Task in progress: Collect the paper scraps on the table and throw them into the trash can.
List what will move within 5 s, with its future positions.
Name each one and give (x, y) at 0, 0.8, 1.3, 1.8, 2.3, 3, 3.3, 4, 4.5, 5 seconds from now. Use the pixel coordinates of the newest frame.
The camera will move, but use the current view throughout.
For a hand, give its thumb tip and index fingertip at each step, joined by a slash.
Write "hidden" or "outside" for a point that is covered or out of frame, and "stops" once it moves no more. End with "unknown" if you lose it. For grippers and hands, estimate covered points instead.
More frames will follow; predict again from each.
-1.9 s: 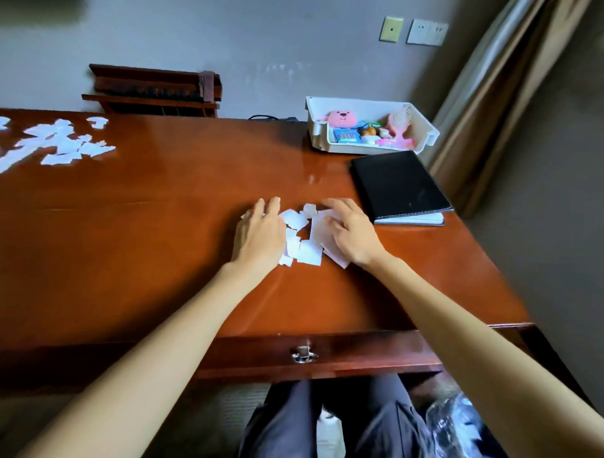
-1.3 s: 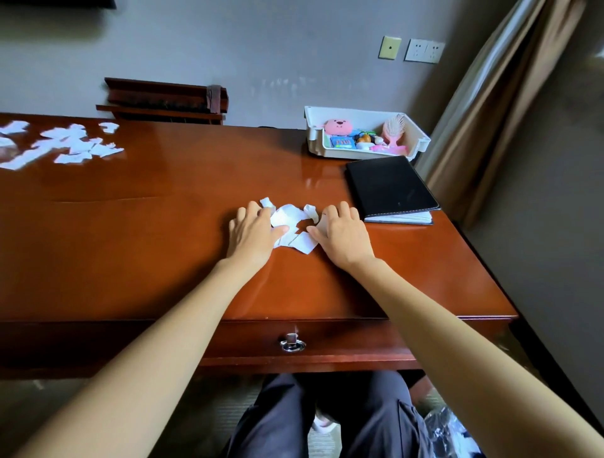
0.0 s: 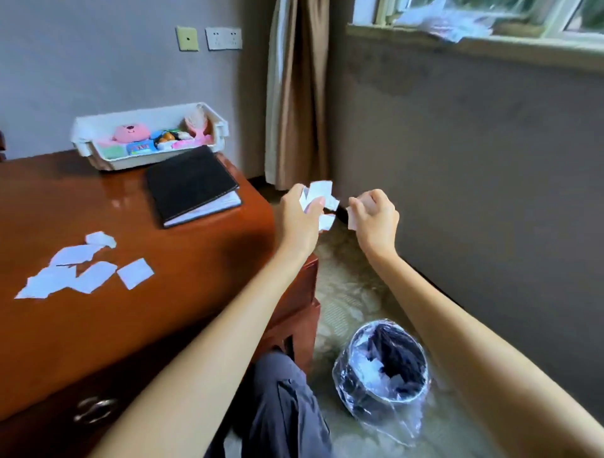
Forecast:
bunch of white paper scraps: (319, 201) (388, 336) (381, 339) hidden hidden hidden hidden hidden hidden hidden
bunch of white paper scraps: (355, 215) (405, 345) (394, 358) hidden hidden hidden hidden hidden hidden hidden
left hand: (318, 196)/(315, 204) (388, 333)/(381, 334) (378, 342)/(379, 339) (374, 310)/(378, 308) (305, 204)/(308, 202) outside outside unknown
right hand: (354, 198)/(362, 208) (406, 334)/(407, 341) (402, 349)/(401, 346) (411, 326)/(411, 322) (362, 222)/(358, 217) outside outside unknown

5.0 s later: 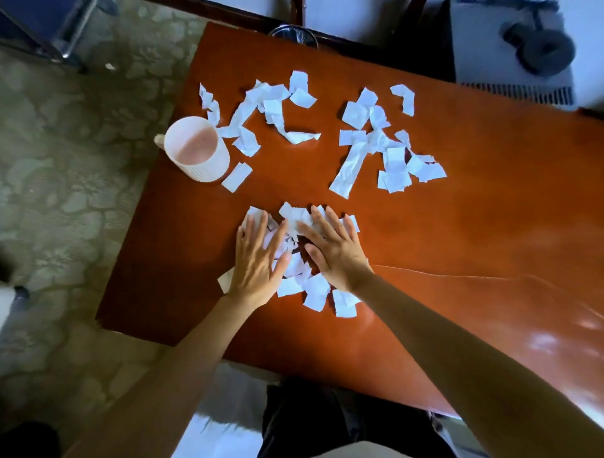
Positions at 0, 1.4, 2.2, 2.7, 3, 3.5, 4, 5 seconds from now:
pile of white paper scraps: (297, 255) (572, 323) (596, 310) stops
pile of white paper scraps and strips: (340, 134) (340, 134) (340, 134) (336, 131) (337, 156) (330, 177) (321, 176) (366, 203)
left hand: (289, 246)/(282, 225) outside/(601, 269) (338, 143)/(323, 118) (312, 103)/(303, 76) (315, 162)/(322, 136) (254, 101)/(227, 73) (262, 144)/(254, 126) (342, 195)/(320, 167)
right hand: (306, 241)/(296, 221) outside (401, 146)/(404, 117) (366, 104)/(369, 88) (362, 136)/(346, 132) (305, 120)/(295, 95) (302, 146)/(290, 133) (388, 168)/(388, 145)

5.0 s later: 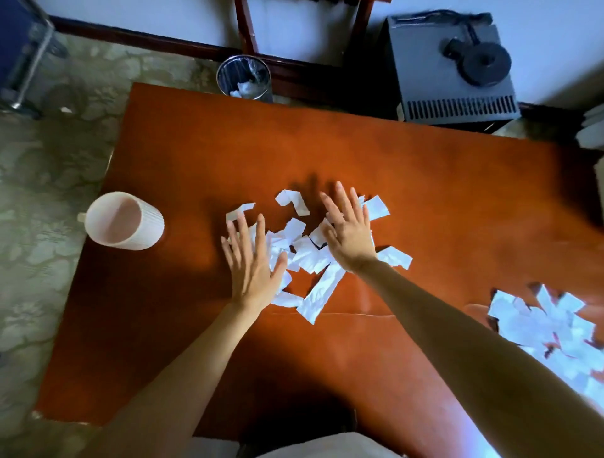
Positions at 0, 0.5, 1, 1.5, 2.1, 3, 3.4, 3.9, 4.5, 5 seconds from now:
pile of white paper scraps: (547, 335) (547, 335) (547, 335) (547, 335) (548, 339) (566, 324) outside outside stops
pile of white paper scraps and strips: (307, 253) (312, 274) (329, 273) (414, 290) hidden hidden hidden hidden hidden hidden
bunch of white paper scraps: hidden hidden hidden hidden hidden hidden hidden (560, 370) outside (603, 380)
left hand: (282, 248)/(259, 220) (298, 260)/(282, 235) (321, 285)/(306, 235) (410, 292)/(402, 253) (572, 338)/(545, 285) (557, 363)/(534, 332) outside (569, 392)/(556, 373) outside/(601, 367) outside/(600, 369)
right hand: (323, 217)/(323, 192) (330, 257)/(323, 236) (349, 262)/(343, 235) (430, 293)/(426, 262) (588, 326)/(581, 284) (593, 369)/(600, 337) outside outside outside outside

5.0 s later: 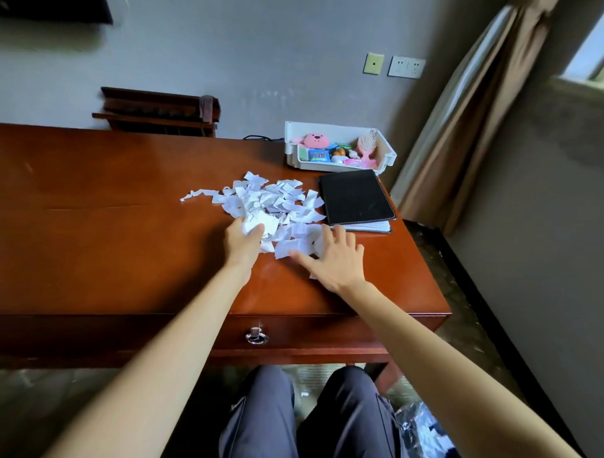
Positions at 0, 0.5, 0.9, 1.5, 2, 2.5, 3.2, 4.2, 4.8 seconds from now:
bunch of white paper scraps: (260, 224) (262, 213) (259, 194) (266, 215) (294, 201) (445, 260) (498, 411) (461, 424) hidden
bunch of white paper scraps: hidden hidden hidden (309, 237) (345, 209) (483, 268) (523, 438) (469, 451) hidden
left hand: (261, 226)/(257, 218) (265, 210)/(258, 203) (262, 199)/(248, 190) (268, 219)/(255, 206) (293, 201)/(276, 189) (443, 260)/(446, 256) (498, 410)/(491, 402) (453, 420)/(456, 408) (495, 342)/(494, 339)
right hand: (292, 249)/(321, 227) (309, 236)/(312, 229) (330, 207)/(336, 207) (304, 230)/(315, 238) (347, 206)/(357, 219) (486, 267)/(496, 290) (530, 442)/(533, 455) (483, 453)/(475, 446) (533, 382)/(530, 380)

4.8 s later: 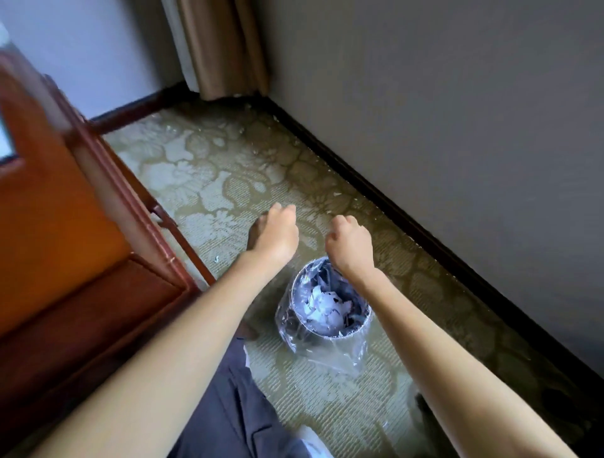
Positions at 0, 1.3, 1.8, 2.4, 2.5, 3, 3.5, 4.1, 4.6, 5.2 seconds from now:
bunch of white paper scraps: hidden outside outside outside outside outside outside (334, 247) (331, 282) (324, 290)
bunch of white paper scraps: hidden outside outside outside outside outside (111, 125) (359, 274) (348, 297) (340, 301)
left hand: (284, 218)/(290, 211) outside outside outside outside outside outside (329, 242)/(325, 244) (323, 272)/(322, 273) (308, 291)/(320, 281)
right hand: (336, 234)/(337, 231) outside outside outside outside outside (134, 129)/(125, 147) (365, 265)/(360, 269) (351, 294)/(343, 288) (347, 290)/(351, 294)

